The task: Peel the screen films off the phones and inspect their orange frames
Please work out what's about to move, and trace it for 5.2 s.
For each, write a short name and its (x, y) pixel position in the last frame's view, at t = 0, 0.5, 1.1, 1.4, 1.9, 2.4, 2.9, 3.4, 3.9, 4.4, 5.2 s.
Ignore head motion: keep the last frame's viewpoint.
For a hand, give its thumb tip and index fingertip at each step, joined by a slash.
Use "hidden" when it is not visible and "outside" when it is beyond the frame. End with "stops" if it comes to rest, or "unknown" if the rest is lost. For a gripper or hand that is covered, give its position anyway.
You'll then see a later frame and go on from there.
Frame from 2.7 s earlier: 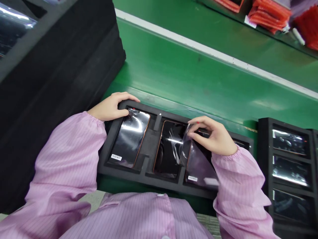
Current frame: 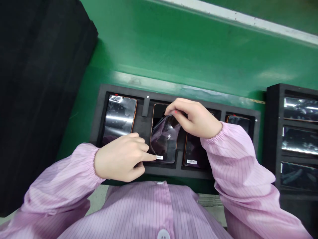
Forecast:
clear screen film with white label: (165, 139) (164, 134) (152, 123) stops
clear screen film with white label: (196, 149) (196, 149) (196, 149) (196, 149) (196, 149) (201, 143) (203, 141) (195, 142) (193, 143) (189, 146) (180, 149)
left hand: (143, 161)/(158, 160) (143, 152)/(157, 146) (144, 140)/(153, 120) (156, 148)/(165, 139) (176, 162)/(174, 151) (178, 154)/(172, 143) (186, 160)/(184, 157) (175, 137)/(181, 118) (180, 151)/(180, 144) (181, 152)/(182, 147) (176, 151)/(178, 147)
right hand: (175, 111)/(166, 116) (170, 118)/(163, 104) (210, 117)/(208, 118) (215, 130)/(211, 119) (191, 116)/(190, 110) (192, 113)/(190, 114) (215, 119)/(217, 123) (212, 124)/(206, 125) (213, 124)/(207, 128) (196, 137)/(181, 125) (214, 125)/(196, 114)

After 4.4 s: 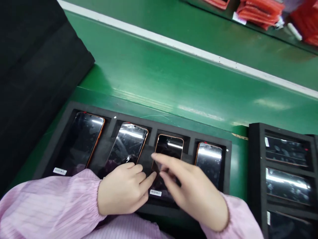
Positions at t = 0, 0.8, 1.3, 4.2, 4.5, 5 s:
clear screen film with white label: (160, 179) (148, 181) (163, 172) stops
orange-framed phone: (209, 166) (209, 166) (209, 166) (209, 166) (206, 182) (223, 194)
left hand: (149, 185)/(154, 178) (145, 183)/(151, 176) (143, 181)/(152, 174) (145, 178)/(153, 161) (157, 180)/(159, 153) (156, 187)/(151, 150)
right hand: (164, 172)/(150, 156) (175, 165)/(161, 149) (226, 142)/(218, 127) (247, 168)/(246, 157) (190, 180)/(206, 162) (237, 200)/(243, 171)

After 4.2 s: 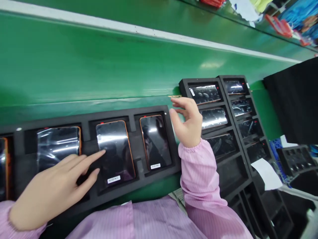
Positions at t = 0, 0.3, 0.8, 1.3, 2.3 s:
orange-framed phone: (115, 153) (115, 153) (115, 153) (132, 144) (116, 149)
orange-framed phone: (156, 143) (153, 138) (166, 139) (153, 148) (153, 148)
left hand: (97, 167)/(101, 148) (109, 162)/(102, 138) (98, 167)/(98, 139) (102, 181)/(121, 156) (51, 168)/(43, 142)
right hand: (169, 113)/(166, 104) (145, 146)/(152, 125) (172, 140)/(175, 118) (119, 170)/(128, 138) (108, 171)/(104, 152)

